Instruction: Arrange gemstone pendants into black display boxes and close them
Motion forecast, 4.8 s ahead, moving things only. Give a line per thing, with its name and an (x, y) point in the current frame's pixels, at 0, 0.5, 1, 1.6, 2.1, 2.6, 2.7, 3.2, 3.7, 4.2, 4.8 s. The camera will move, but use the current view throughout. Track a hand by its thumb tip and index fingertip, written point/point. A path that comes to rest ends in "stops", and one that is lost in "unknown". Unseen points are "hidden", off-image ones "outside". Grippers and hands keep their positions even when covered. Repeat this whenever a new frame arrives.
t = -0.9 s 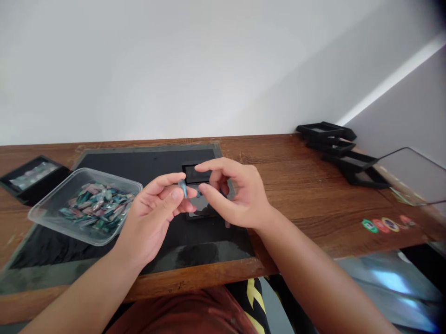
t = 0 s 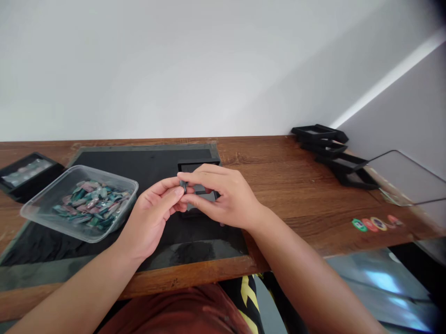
teal gemstone pendant: (184, 186) (185, 186) (188, 188) (198, 201) (198, 195) stops
left hand: (185, 187)/(188, 180) (188, 188)/(190, 179) (190, 187)/(183, 173) (192, 201)/(188, 188) (189, 194)/(188, 189) (189, 193)/(188, 189) (188, 193)/(187, 189) (187, 193)/(188, 189) (187, 193)/(187, 188) (189, 193)/(187, 190) (190, 191)/(187, 190)
right hand: (185, 196)/(175, 180) (188, 194)/(180, 182) (191, 193)/(183, 183) (203, 208)/(197, 198) (201, 204)/(199, 191) (202, 203)/(201, 193) (202, 203)/(201, 193) (202, 201)/(199, 189) stops

